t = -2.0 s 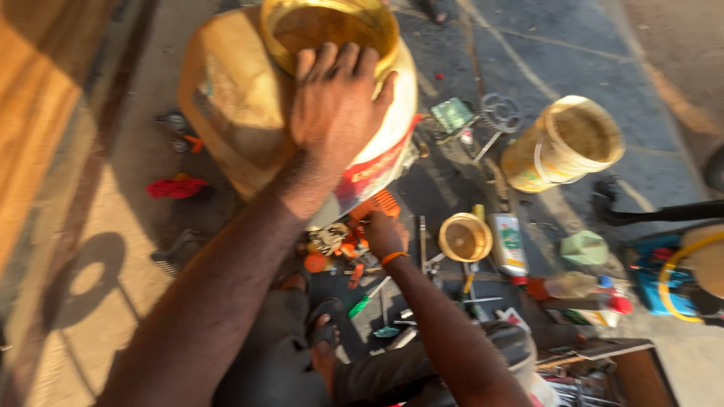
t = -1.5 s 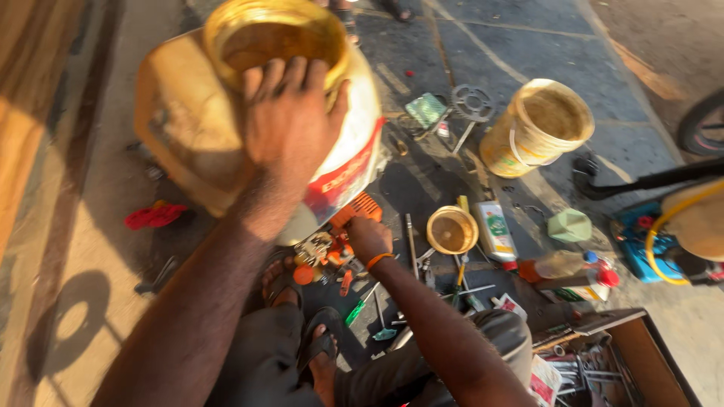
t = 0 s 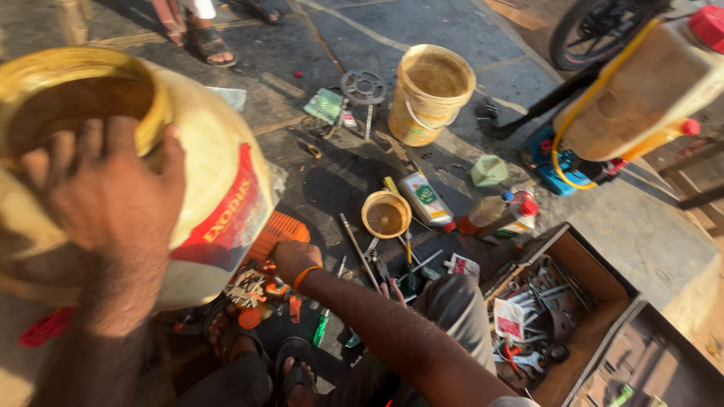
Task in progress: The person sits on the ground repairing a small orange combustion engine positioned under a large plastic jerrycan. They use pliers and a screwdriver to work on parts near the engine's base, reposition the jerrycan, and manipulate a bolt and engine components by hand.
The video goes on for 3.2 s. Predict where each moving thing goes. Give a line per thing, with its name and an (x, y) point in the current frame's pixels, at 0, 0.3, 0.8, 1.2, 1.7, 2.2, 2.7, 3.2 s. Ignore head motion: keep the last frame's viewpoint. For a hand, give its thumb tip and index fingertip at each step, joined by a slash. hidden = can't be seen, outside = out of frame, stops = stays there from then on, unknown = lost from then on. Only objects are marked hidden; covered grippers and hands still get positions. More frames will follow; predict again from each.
left hand: (157, 147)/(129, 155) (184, 125)/(152, 133) (189, 121)/(153, 132) (189, 124)/(154, 132) (170, 136)/(134, 136) (159, 154)/(127, 159) (158, 157)/(127, 159) (157, 149)/(124, 155)
right hand: (279, 262)/(279, 261) (284, 252)/(289, 251) (285, 251)/(292, 249) (287, 253)/(294, 253) (270, 264)/(280, 255) (274, 270)/(270, 264) stops

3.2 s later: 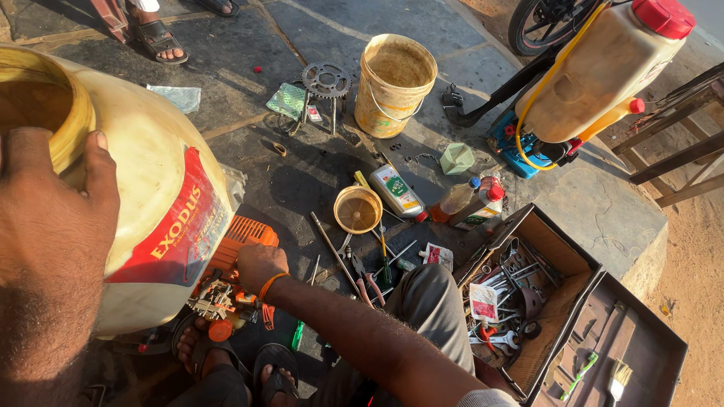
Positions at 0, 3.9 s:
left hand: (92, 160)/(52, 169) (118, 125)/(69, 112)
right hand: (243, 275)/(246, 269) (252, 261)/(259, 253)

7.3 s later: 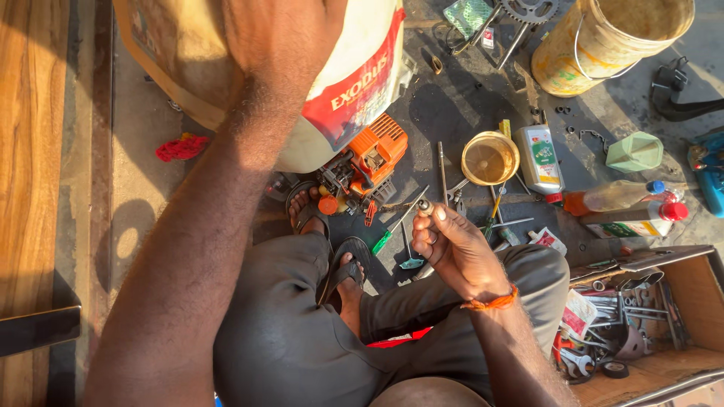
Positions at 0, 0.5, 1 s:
small metal spark plug: (424, 208) (444, 220) (447, 221)
right hand: (443, 213)/(424, 213) (468, 229)/(453, 229) (471, 233)/(458, 225)

